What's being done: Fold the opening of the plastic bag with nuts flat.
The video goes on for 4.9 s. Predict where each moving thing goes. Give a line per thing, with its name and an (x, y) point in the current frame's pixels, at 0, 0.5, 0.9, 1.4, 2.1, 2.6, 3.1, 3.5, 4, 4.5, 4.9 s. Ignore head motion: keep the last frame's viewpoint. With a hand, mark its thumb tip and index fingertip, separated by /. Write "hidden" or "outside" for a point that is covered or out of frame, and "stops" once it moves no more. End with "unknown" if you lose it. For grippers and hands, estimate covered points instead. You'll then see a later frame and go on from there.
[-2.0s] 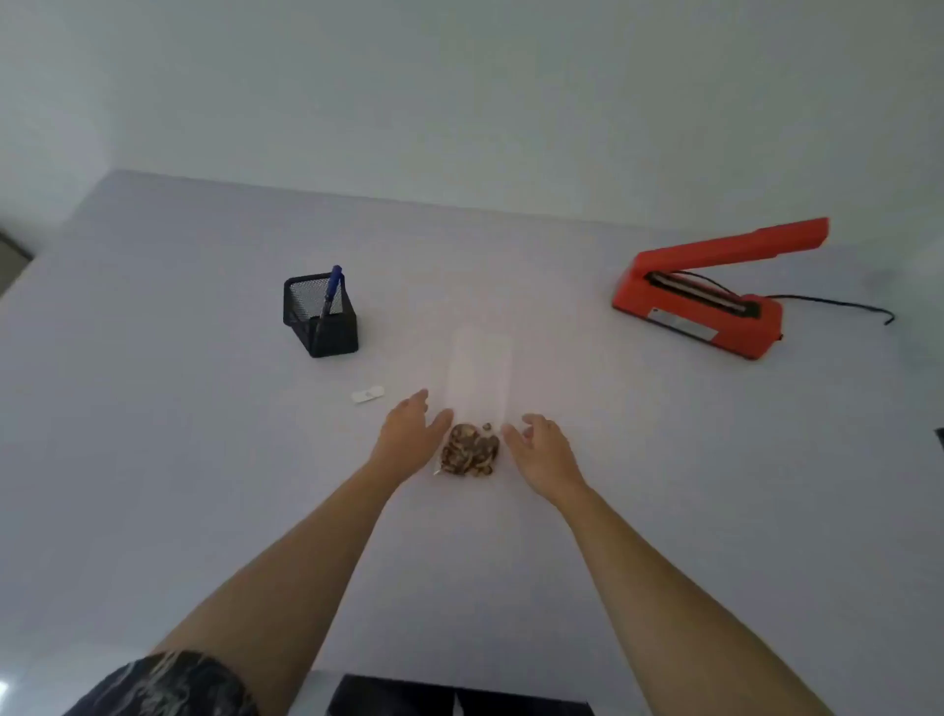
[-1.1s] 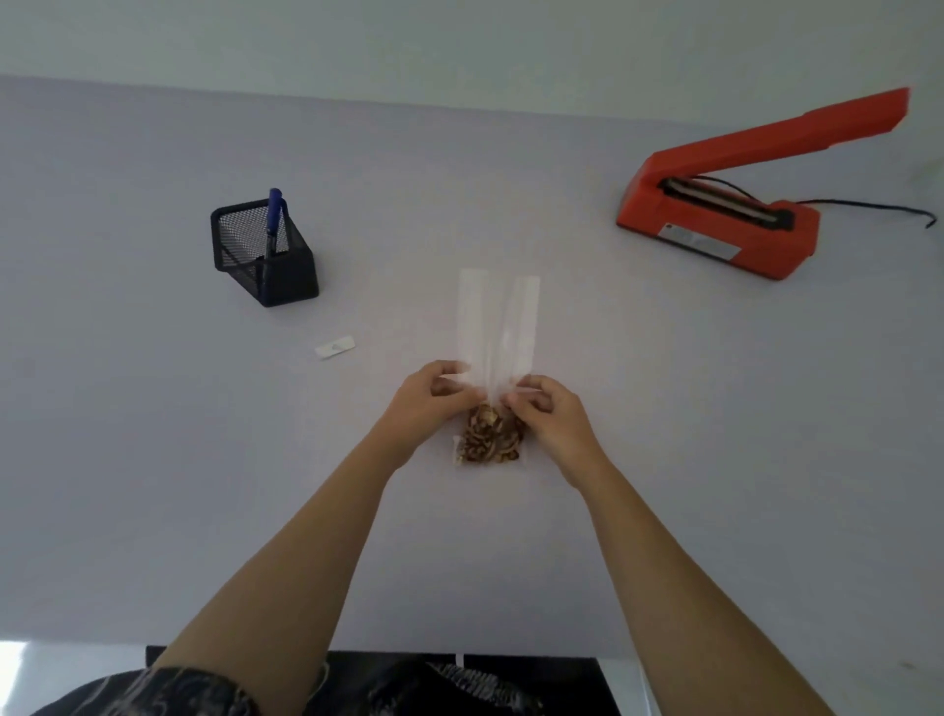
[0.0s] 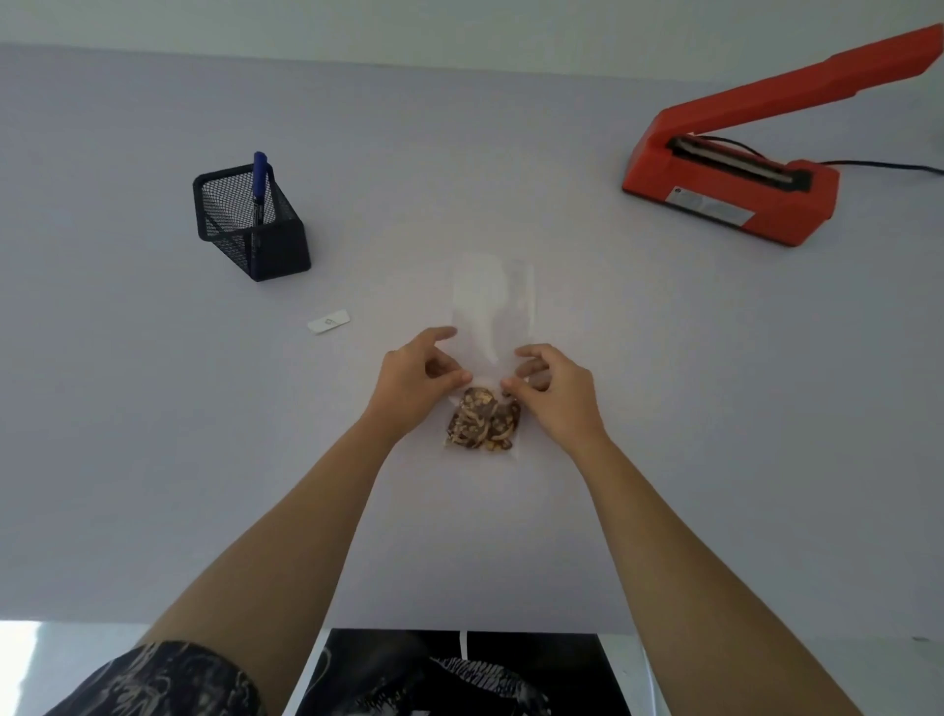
left hand: (469, 375)/(456, 330) (466, 375)/(471, 368) (470, 369)/(475, 369) (463, 374)/(467, 345) (474, 371)/(472, 304) (470, 377)/(470, 368) (459, 380)/(461, 365) (454, 378)/(468, 363) (452, 383)/(473, 377) (465, 371)/(481, 327) (467, 367)/(477, 298)
right hand: (505, 379)/(516, 355) (507, 376)/(499, 357) (506, 368)/(496, 365) (501, 367)/(499, 337) (500, 367)/(503, 303) (499, 368)/(494, 349) (498, 379)/(496, 351) (506, 372)/(492, 345) (509, 377)/(497, 372) (504, 369)/(499, 332) (503, 367)/(503, 313)

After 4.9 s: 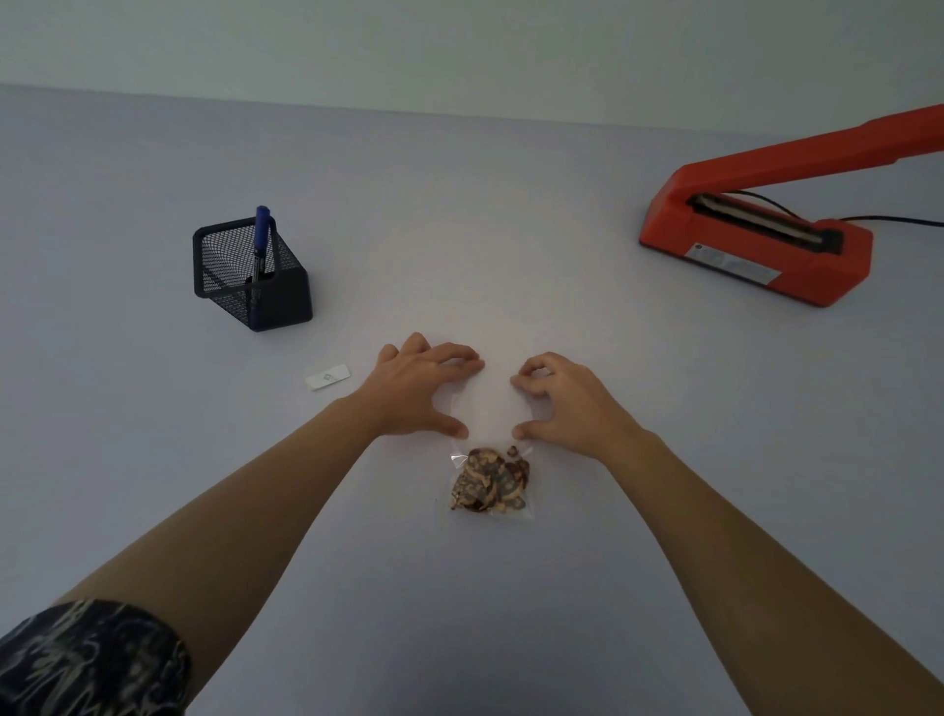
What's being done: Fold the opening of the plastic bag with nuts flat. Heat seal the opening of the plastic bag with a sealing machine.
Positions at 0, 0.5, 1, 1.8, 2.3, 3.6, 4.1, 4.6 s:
clear plastic bag of nuts: (493, 425) (493, 425) (497, 419) (547, 437) (547, 437) (505, 416) (614, 462) (710, 466)
red heat sealer: (755, 244) (755, 244) (755, 244) (764, 239) (750, 313) (732, 382) stops
left hand: (472, 430)/(484, 354) (471, 430)/(478, 333) (491, 371)/(494, 318) (693, 247)/(664, 197) (652, 316)/(650, 270) (485, 388)/(475, 385) (584, 435)/(595, 444) (667, 430)/(679, 454)
right hand: (511, 430)/(511, 370) (509, 435)/(525, 340) (535, 364)/(549, 324) (797, 291)/(860, 269) (791, 392)/(856, 347) (540, 381)/(537, 385) (653, 441)/(641, 440) (744, 443)/(737, 454)

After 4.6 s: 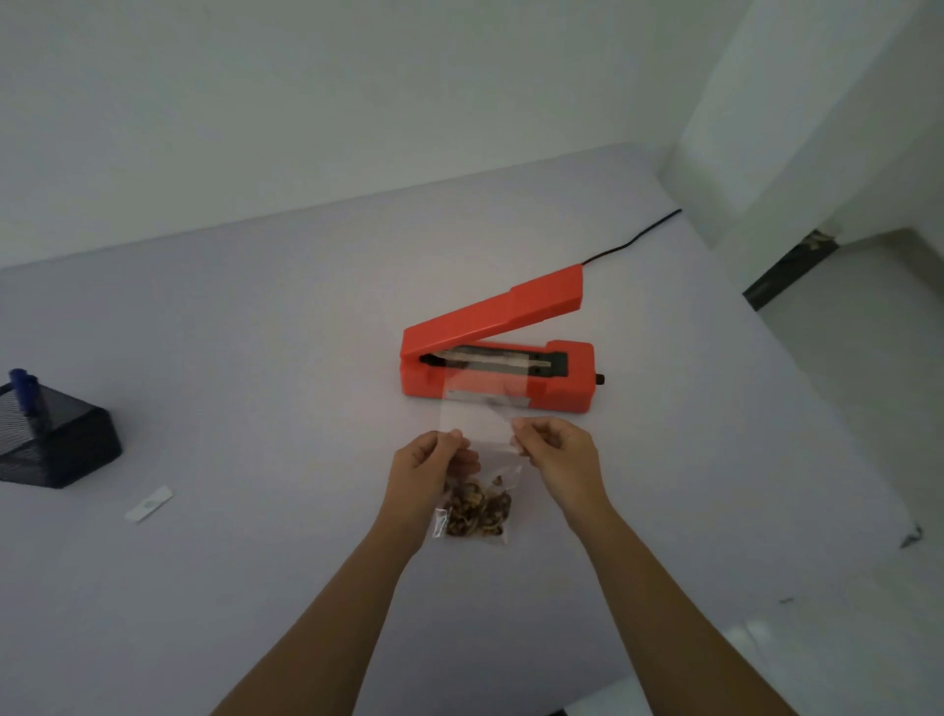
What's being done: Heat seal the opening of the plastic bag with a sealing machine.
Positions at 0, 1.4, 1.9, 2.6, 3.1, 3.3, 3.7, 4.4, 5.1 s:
left hand: (457, 434)/(471, 450) (465, 430)/(480, 446) (461, 432)/(477, 448) (462, 434)/(478, 449) (463, 433)/(477, 447) (464, 434)/(478, 448) (463, 433)/(479, 446) (463, 430)/(462, 438) (548, 313)/(541, 254)
right hand: (517, 421)/(514, 432) (566, 312)/(566, 291) (568, 337)/(563, 318) (571, 337)/(563, 317) (572, 338)/(563, 316) (572, 338)/(564, 316) (571, 330)/(567, 305) (564, 393)/(597, 342) (565, 389)/(595, 343)

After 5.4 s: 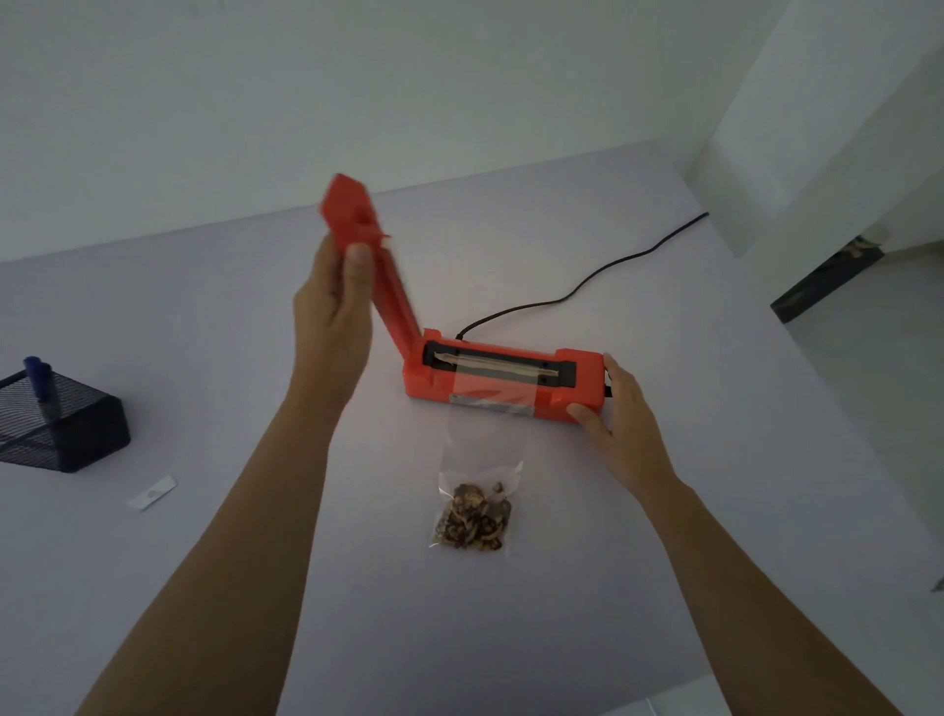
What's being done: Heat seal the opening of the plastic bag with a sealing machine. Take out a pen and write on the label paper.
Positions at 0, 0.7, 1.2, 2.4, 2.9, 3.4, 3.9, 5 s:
clear plastic bag of nuts: (484, 458) (484, 458) (498, 431) (499, 412) (290, 508) (284, 555) (287, 555) (148, 586)
blue marker pen: (46, 394) (46, 394) (46, 394) (46, 394) (46, 394) (46, 394) (46, 394) (18, 403)
left hand: (349, 245)/(372, 227) (391, 406)/(406, 424) (459, 379)/(471, 394) (450, 368)/(453, 375) (239, 463)/(247, 470) (251, 474)/(255, 485) (267, 474)/(251, 473) outside/(16, 439)
right hand: (571, 402)/(604, 352) (562, 412)/(603, 348) (564, 407)/(597, 349) (563, 405)/(607, 342) (324, 557)/(317, 542) (321, 574)/(322, 574) (321, 569)/(333, 553) outside/(0, 369)

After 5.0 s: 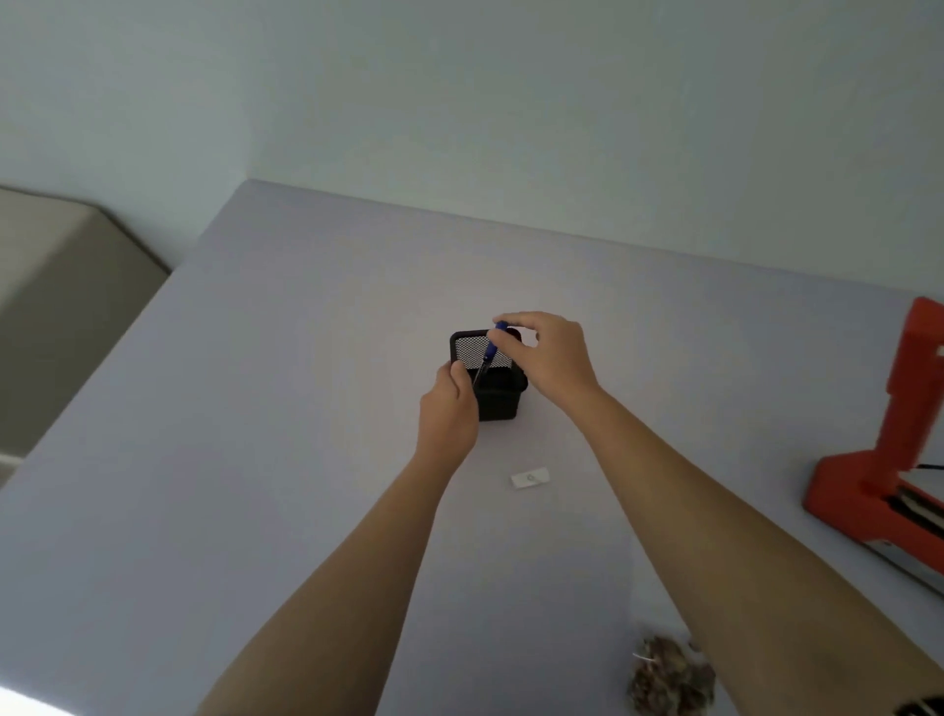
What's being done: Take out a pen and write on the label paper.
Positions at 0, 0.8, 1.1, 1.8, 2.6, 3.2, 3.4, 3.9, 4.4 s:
blue marker pen: (488, 354) (585, 365) (608, 398) (619, 451) (586, 473) (586, 481) stops
small blue pen cap: hidden (526, 399) (480, 437) (406, 497) stops
left hand: (454, 366)/(470, 382) (543, 394)/(533, 402) (579, 428)/(558, 455) (414, 498)/(406, 496) (514, 493)/(515, 479) (521, 490)/(517, 491) (521, 486)/(518, 487) (511, 483)/(516, 482) (505, 504)/(512, 481)
right hand: (495, 332)/(495, 322) (599, 314)/(565, 358) (587, 391)/(586, 408) (626, 419)/(579, 440) (563, 439)/(557, 479) stops

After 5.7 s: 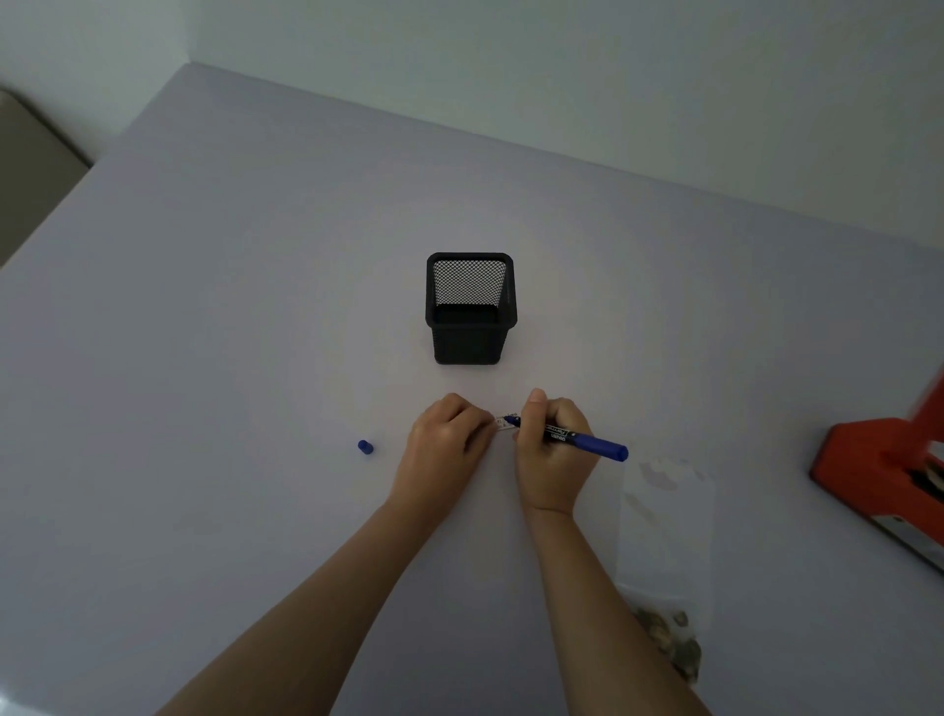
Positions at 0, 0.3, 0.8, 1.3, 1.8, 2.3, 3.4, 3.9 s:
blue marker pen: (565, 435) (585, 430) (553, 409) (550, 408) stops
right hand: (540, 393)/(525, 421) (534, 384)/(538, 416) (518, 376)/(524, 418) stops

